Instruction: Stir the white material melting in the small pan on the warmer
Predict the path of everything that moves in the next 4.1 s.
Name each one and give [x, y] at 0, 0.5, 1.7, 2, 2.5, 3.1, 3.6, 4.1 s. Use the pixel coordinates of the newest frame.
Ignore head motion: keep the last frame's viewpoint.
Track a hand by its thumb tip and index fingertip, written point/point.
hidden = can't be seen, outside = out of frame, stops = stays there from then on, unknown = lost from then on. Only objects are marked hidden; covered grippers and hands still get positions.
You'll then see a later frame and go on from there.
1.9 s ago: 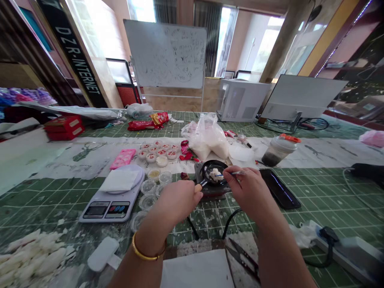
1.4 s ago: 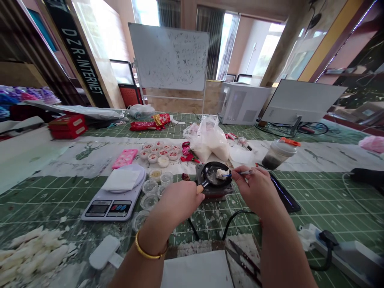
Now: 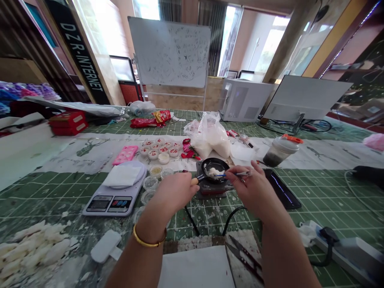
blue and silver stirring tool: [234, 174] [238, 171] [233, 169] [232, 169] [234, 175] [240, 170] stops
left hand: [198, 185]/[189, 188] [197, 185]/[190, 190] [196, 186]/[189, 191] [196, 186]/[189, 192] [196, 188]/[187, 193] [195, 188]/[187, 194] [183, 174]/[179, 184] [178, 193]/[184, 188]
right hand: [229, 171]/[226, 176] [232, 170]/[230, 175] [230, 170]/[227, 174] [230, 170]/[227, 174] [228, 170]/[225, 175] [240, 168]/[236, 176] [236, 168]/[232, 170] [237, 169]/[235, 170]

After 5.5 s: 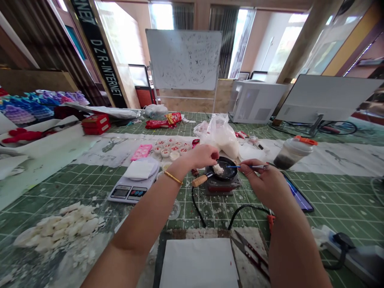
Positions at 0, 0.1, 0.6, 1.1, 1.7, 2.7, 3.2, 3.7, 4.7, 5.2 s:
blue and silver stirring tool: [247, 166] [247, 166] [247, 167] [256, 174] [267, 192] [261, 204] stops
dark thread snips: [251, 254] [251, 254] [251, 254] [251, 254] [251, 254] [253, 248] [203, 198] [197, 195] [188, 189] [198, 195]
left hand: [215, 163]/[217, 162] [214, 162]/[213, 162] [185, 180]/[189, 182] [178, 207]/[182, 204] [174, 211]/[177, 211] [176, 211]/[176, 195] [174, 210]/[172, 189] [174, 209]/[171, 189] [176, 207]/[173, 193] [174, 199]/[177, 199]
right hand: [244, 166]/[241, 168] [242, 164]/[239, 167] [245, 166]/[243, 166] [252, 176]/[250, 173] [262, 195]/[259, 188] [259, 255]/[262, 258] [209, 204]/[208, 200] unknown

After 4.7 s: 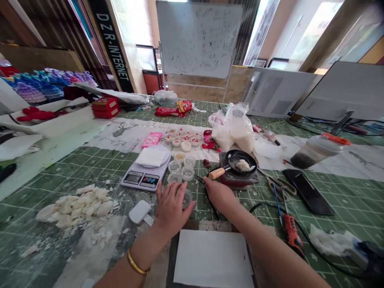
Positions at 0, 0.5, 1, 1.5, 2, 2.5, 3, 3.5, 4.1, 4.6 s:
dark thread snips: [201, 180] [215, 188] [228, 209] [229, 208] [231, 209] [243, 204] [277, 178] [270, 169] [274, 176] [298, 227]
left hand: [191, 198]/[187, 184] [189, 190]/[192, 190] unknown
right hand: [208, 185]/[204, 177] [221, 196]/[217, 188] [237, 219]/[228, 209] [237, 217]/[228, 209] [238, 217]/[230, 209] [249, 215]/[240, 205] [268, 180]/[264, 170] [263, 174]/[257, 166] [267, 180]/[263, 169] [289, 231]/[280, 217]

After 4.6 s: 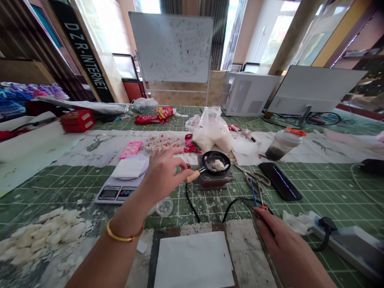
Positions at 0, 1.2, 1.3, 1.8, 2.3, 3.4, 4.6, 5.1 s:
blue and silver stirring tool: [253, 193] [258, 185] [269, 179] [234, 159] [237, 158] [242, 160] [230, 165] [230, 159]
dark thread snips: [259, 218] [253, 237] stops
white wax lump: [218, 165] [218, 165] [218, 165] [218, 165] [219, 159] [217, 159] [212, 160] [215, 162]
left hand: [192, 170]/[185, 172] [148, 204]/[148, 217] [156, 197]/[152, 206] [198, 179]/[190, 173] [195, 173]/[193, 175] [147, 138]/[188, 141] [183, 161]/[175, 137] [196, 173]/[191, 181]
right hand: [258, 222]/[252, 210] [264, 196]/[258, 194] [272, 189]/[263, 181] [239, 155]/[236, 157] [240, 157]/[235, 158] [244, 158]/[240, 159] [236, 162]/[233, 162] [233, 161]/[229, 159]

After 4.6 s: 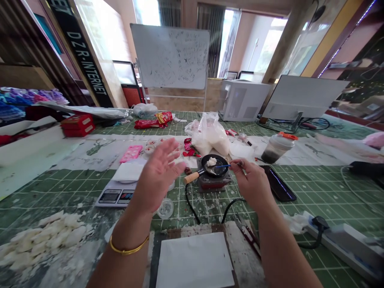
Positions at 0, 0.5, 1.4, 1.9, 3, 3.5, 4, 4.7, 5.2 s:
blue and silver stirring tool: [228, 166] [229, 161] [258, 189] [258, 189] [258, 189] [258, 189] [258, 189] [251, 184] [258, 169]
crumpled white tissue: [295, 222] [295, 222] [286, 223] [225, 207] [261, 225] hidden hidden hidden hidden
white wax lump: [211, 162] [215, 164] [221, 165] stops
left hand: [186, 162]/[179, 140] [196, 175]/[192, 182] [208, 168]/[241, 183] [218, 180]/[251, 188] [262, 243]/[269, 209] [245, 209]/[270, 199] [218, 192]/[205, 155] [193, 173]/[190, 170] [192, 173]/[190, 170]
right hand: [234, 164]/[231, 164] [231, 163]/[228, 162] [294, 223]/[288, 223] [220, 220]/[216, 193] unknown

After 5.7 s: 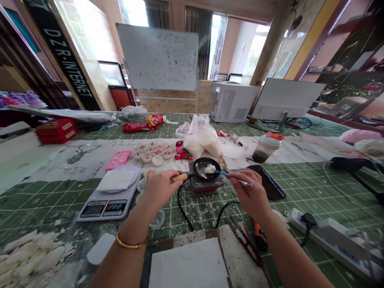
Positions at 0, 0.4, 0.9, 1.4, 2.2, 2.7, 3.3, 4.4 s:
blue and silver stirring tool: [233, 178] [231, 180] [220, 175] [228, 170] [232, 173] [232, 174] [231, 175] [220, 177]
white wax lump: [210, 169] [212, 170] [207, 172] [209, 164] [211, 168] [202, 171] [206, 172] [204, 176]
right hand: [235, 181]/[230, 177] [227, 179]/[223, 176] [221, 176]/[218, 175] [230, 172]/[226, 168] [234, 175]/[230, 172] [235, 176]/[231, 172] [235, 176]/[232, 174] [216, 169]/[215, 172]

